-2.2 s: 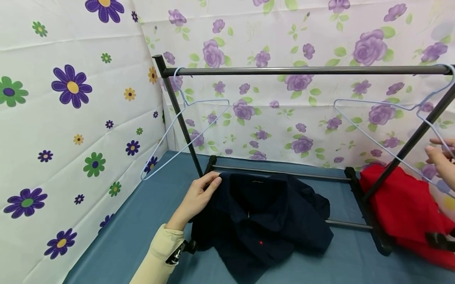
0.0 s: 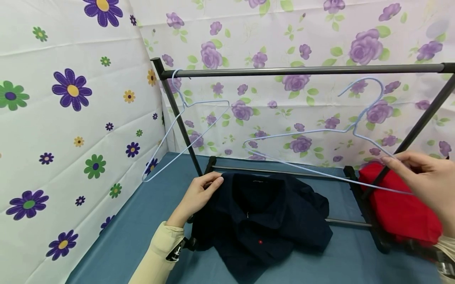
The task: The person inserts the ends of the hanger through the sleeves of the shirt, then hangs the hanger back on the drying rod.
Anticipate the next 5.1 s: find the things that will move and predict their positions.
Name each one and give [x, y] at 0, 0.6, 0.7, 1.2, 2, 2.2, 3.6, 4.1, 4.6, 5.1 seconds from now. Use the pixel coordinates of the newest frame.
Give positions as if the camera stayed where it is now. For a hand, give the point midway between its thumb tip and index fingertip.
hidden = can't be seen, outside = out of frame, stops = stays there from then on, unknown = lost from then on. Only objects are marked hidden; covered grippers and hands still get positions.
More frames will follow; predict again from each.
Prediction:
light blue wire hanger: [352, 132] [338, 156] [333, 160] [313, 164] [292, 165] [286, 167] [277, 165] [290, 163] [285, 165] [290, 160]
navy blue shirt: [261, 220] [261, 220] [261, 220] [261, 220] [261, 218] [261, 218] [259, 215] [261, 212] stops
left hand: [221, 179] [222, 177] [222, 177] [226, 178] [239, 173] [242, 175] [254, 164] [216, 164] [222, 156] [227, 159]
right hand: [380, 161] [368, 181] [364, 182] [344, 184] [323, 186] [319, 186] [298, 188] [307, 185] [306, 189] [309, 185]

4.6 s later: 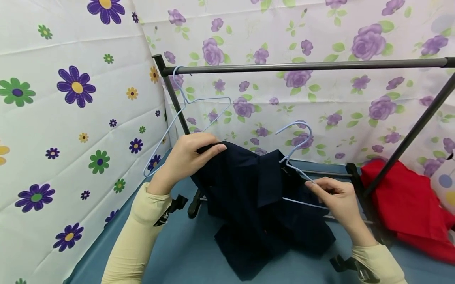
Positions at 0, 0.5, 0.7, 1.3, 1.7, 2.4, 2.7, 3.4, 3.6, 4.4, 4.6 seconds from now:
light blue wire hanger: [286, 162] [291, 157] [289, 157] [278, 162] [266, 165] [260, 169] [260, 168] [256, 173] [255, 173] [243, 159] [244, 157]
navy blue shirt: [260, 207] [262, 206] [261, 206] [257, 210] [255, 213] [254, 214] [254, 214] [253, 218] [253, 218] [251, 213] [252, 213]
left hand: [222, 152] [227, 155] [229, 159] [244, 159] [253, 165] [250, 175] [249, 174] [244, 178] [242, 178] [238, 163] [236, 162]
right hand: [306, 185] [309, 181] [307, 181] [299, 183] [291, 184] [287, 188] [285, 188] [284, 193] [290, 187] [295, 195] [288, 195]

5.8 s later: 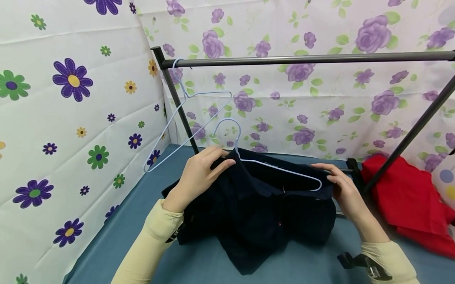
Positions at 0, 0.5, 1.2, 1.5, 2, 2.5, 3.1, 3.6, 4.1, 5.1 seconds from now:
light blue wire hanger: [240, 159] [242, 163] [240, 157] [240, 156] [246, 166] [244, 164] [228, 156] [234, 157] [245, 162] [258, 169]
navy blue shirt: [257, 207] [261, 207] [259, 207] [260, 206] [262, 209] [261, 208] [262, 207] [263, 209] [264, 209] [268, 216]
left hand: [229, 160] [228, 166] [228, 163] [228, 162] [235, 171] [233, 169] [222, 164] [227, 166] [236, 170] [246, 173]
right hand: [315, 167] [331, 161] [318, 175] [321, 180] [333, 170] [322, 159] [328, 158] [319, 164] [307, 179] [307, 190]

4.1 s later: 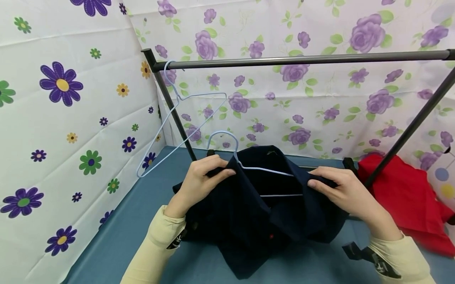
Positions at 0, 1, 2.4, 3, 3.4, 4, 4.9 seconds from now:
light blue wire hanger: [240, 165] [253, 172] [258, 175] [272, 172] [292, 166] [290, 167] [277, 159]
navy blue shirt: [259, 213] [263, 219] [263, 219] [264, 218] [266, 217] [268, 220] [266, 215]
left hand: [230, 173] [241, 177] [245, 183] [239, 176] [219, 169] [212, 183] [203, 175]
right hand: [302, 181] [303, 192] [298, 193] [306, 190] [329, 185] [328, 187] [330, 189]

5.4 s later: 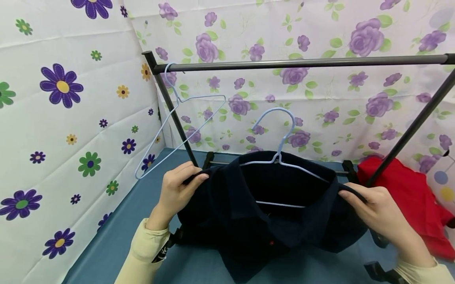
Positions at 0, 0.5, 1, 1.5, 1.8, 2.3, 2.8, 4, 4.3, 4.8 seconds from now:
light blue wire hanger: [277, 160] [294, 143] [339, 115] [346, 112] [332, 120] [377, 100] [373, 101] [390, 95] [397, 96] [398, 98]
navy blue shirt: [268, 219] [271, 210] [285, 189] [289, 186] [285, 191] [297, 168] [299, 170] [320, 169] [325, 169] [337, 169]
left hand: [205, 177] [195, 161] [213, 176] [234, 196] [239, 201] [208, 181] [206, 171] [216, 204] [232, 212] [264, 235]
right hand: [333, 193] [351, 179] [382, 172] [383, 171] [377, 172] [400, 175] [403, 178] [412, 167] [417, 165] [417, 171]

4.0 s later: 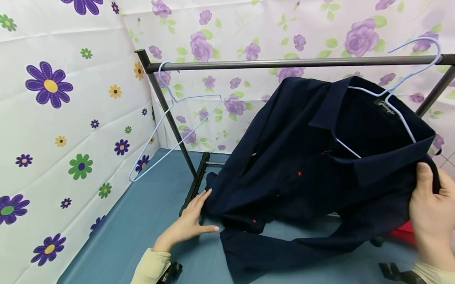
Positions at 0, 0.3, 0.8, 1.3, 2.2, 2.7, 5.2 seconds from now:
light blue wire hanger: [386, 95] [392, 96] [394, 99] [389, 102] [415, 99] [424, 98] [423, 102]
navy blue shirt: [316, 170] [322, 170] [333, 169] [329, 171] [349, 164] [360, 166] [359, 172]
left hand: [213, 206] [228, 213] [261, 236] [254, 228] [266, 177] [288, 179] [259, 200]
right hand: [408, 167] [412, 165] [413, 170] [408, 172] [446, 162] [451, 163] [445, 158]

